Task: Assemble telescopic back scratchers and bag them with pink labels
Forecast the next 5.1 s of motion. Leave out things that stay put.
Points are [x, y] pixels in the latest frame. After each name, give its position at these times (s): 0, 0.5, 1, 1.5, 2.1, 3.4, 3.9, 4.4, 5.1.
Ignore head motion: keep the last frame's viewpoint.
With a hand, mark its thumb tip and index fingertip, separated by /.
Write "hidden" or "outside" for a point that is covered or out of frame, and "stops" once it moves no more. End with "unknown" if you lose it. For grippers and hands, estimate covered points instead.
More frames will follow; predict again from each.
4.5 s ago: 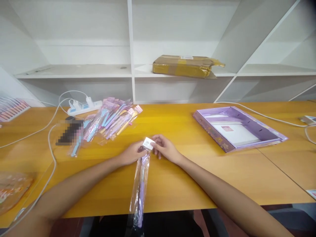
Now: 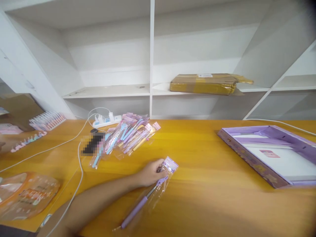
purple scratcher claw with metal rod: [157, 185] [156, 187] [158, 189] [159, 186] [159, 186] [180, 164] [184, 158] [187, 164] [184, 157]
purple scratcher handle: [134, 213] [135, 212] [134, 211] [134, 210] [134, 209] [158, 176] [164, 170] [164, 172] [164, 167]
clear plastic bag: [146, 199] [144, 203] [147, 202] [147, 202] [148, 201] [179, 169] [199, 148] [270, 159] [227, 161]
pink and purple label: [170, 165] [171, 165] [171, 165] [171, 166] [172, 166] [175, 173] stops
left hand: [171, 173]/[171, 169] [172, 173]/[172, 167] [173, 176]/[174, 170] [173, 177]/[174, 171] [173, 177]/[173, 170] [172, 186]/[173, 181] [171, 173]/[171, 175] [173, 176]/[171, 180] [169, 168]/[169, 175]

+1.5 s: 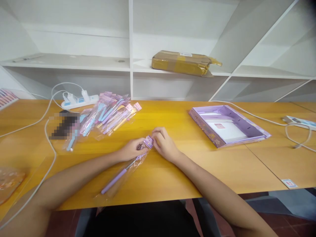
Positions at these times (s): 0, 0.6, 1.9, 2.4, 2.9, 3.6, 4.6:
purple scratcher claw with metal rod: [136, 159] [137, 158] [155, 138] [160, 132] [162, 137] [160, 131] [172, 139]
purple scratcher handle: [114, 181] [113, 181] [136, 151] [141, 145] [142, 147] [142, 143] [145, 147]
clear plastic bag: [124, 172] [125, 171] [153, 140] [171, 122] [218, 127] [191, 133] [196, 124]
left hand: [149, 150]/[150, 146] [149, 150]/[150, 145] [148, 157]/[149, 153] [148, 147]/[148, 149] [148, 148]/[147, 153] [146, 143]/[146, 149] [149, 147]/[142, 154]
right hand: [154, 140]/[150, 138] [154, 137]/[155, 135] [166, 125]/[166, 135] [171, 122]/[170, 126] [219, 106]/[217, 110] [180, 131]/[181, 129] [152, 141]/[152, 150]

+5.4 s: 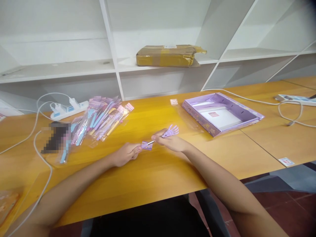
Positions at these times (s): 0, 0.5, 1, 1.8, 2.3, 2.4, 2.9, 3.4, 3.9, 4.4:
purple scratcher claw with metal rod: [161, 138] [191, 114] [177, 116] [168, 117] stops
purple scratcher handle: [139, 147] [135, 147] [135, 145] [138, 144] [151, 125] [152, 123] [146, 116] [149, 116] [152, 116] [156, 117]
yellow scratcher claw with metal rod: [121, 118] [121, 118] [121, 118] [121, 118] [121, 118] [121, 118] [124, 122] [128, 122] [136, 127] [131, 148]
yellow scratcher handle: [112, 130] [112, 130] [112, 130] [112, 130] [112, 130] [112, 130] [112, 133] [113, 136] [121, 138] [101, 156]
clear plastic bag: [116, 124] [116, 124] [116, 124] [116, 124] [116, 124] [116, 124] [119, 126] [123, 127] [130, 131] [113, 153]
pink label: [129, 107] [129, 107] [129, 107] [129, 107] [129, 107] [129, 107] [132, 112] [137, 112] [148, 116] [142, 141]
left hand: [142, 147]/[137, 157] [138, 145]/[133, 153] [138, 144]/[135, 152] [140, 147]/[139, 152] [126, 135]/[129, 133] [121, 132]/[124, 125] [119, 130]/[115, 122] [120, 132]/[120, 130] [124, 137]/[125, 136] [137, 147]/[137, 139]
right hand: [150, 138]/[162, 144] [192, 109]/[201, 118] [174, 114]/[178, 117] [140, 144]/[141, 142] unknown

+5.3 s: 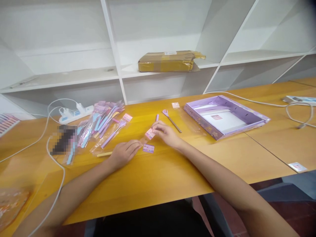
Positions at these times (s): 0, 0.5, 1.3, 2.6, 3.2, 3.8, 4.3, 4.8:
yellow scratcher claw with metal rod: [132, 147] [133, 150] [148, 133] [149, 137] [150, 140] stops
yellow scratcher handle: [105, 155] [106, 154] [132, 147] stops
clear plastic bag: [118, 151] [119, 152] [151, 128] hidden [189, 117] [191, 118] stops
pink label: [150, 134] [147, 149] stops
right hand: [152, 132]/[153, 135] [145, 150]/[144, 142] [169, 116]/[168, 118] unknown

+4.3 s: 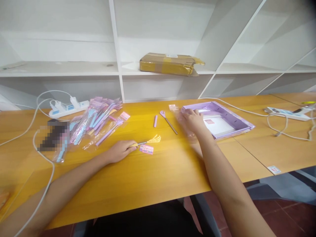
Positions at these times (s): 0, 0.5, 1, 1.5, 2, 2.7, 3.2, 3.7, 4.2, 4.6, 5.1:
yellow scratcher claw with metal rod: [149, 142] [149, 140] [153, 149] [153, 146] [153, 146] [191, 108] [171, 118] [170, 119] [173, 120] stops
yellow scratcher handle: [132, 145] [132, 145] [134, 149] [134, 147] [133, 146] [124, 137] [125, 138] [125, 137] [138, 146] [160, 117] [161, 120]
clear plastic bag: [186, 122] [188, 123] [192, 123] stops
left hand: [137, 147]/[137, 149] [136, 146]/[136, 149] [136, 151]/[135, 151] [135, 149]/[131, 151] [132, 147]/[128, 150] [125, 138]/[122, 142] [126, 139]/[123, 142] [126, 139]/[126, 139] [137, 141]/[137, 142] [123, 133]/[124, 131] [114, 131]/[115, 127]

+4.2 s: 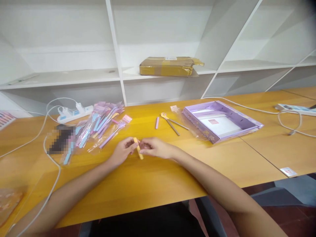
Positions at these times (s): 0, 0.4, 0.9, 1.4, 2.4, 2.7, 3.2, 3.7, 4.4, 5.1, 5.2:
yellow scratcher handle: [138, 148] [161, 119] [162, 122] [164, 123] [167, 126] stops
bagged purple back scratcher: [112, 134] [112, 134] [112, 134] [113, 134] [121, 174] [120, 173] [121, 172] [120, 173] [121, 172] [118, 168] [120, 167]
pink label: [127, 119] [127, 119] [127, 119] [127, 120] [144, 144] [142, 144] [142, 144] [143, 144] [143, 144] [153, 143] [150, 148]
left hand: [138, 143]/[138, 145] [125, 136]/[126, 134] [117, 134]/[117, 130] [118, 135]/[116, 131] [140, 158]/[140, 151] [142, 157]/[145, 146] [141, 155]/[145, 146] [141, 155]/[145, 148] [141, 155]/[145, 146] [137, 149]/[137, 146] [137, 149]/[137, 146]
right hand: [140, 151]/[140, 150] [158, 124]/[156, 118] [160, 127]/[159, 126] [163, 126]/[159, 118] [141, 148]/[139, 139] [148, 143]/[143, 138] [149, 140]/[147, 137] [144, 152]/[147, 138] [149, 140]/[146, 141] [153, 138]/[154, 140] [149, 141]/[149, 140]

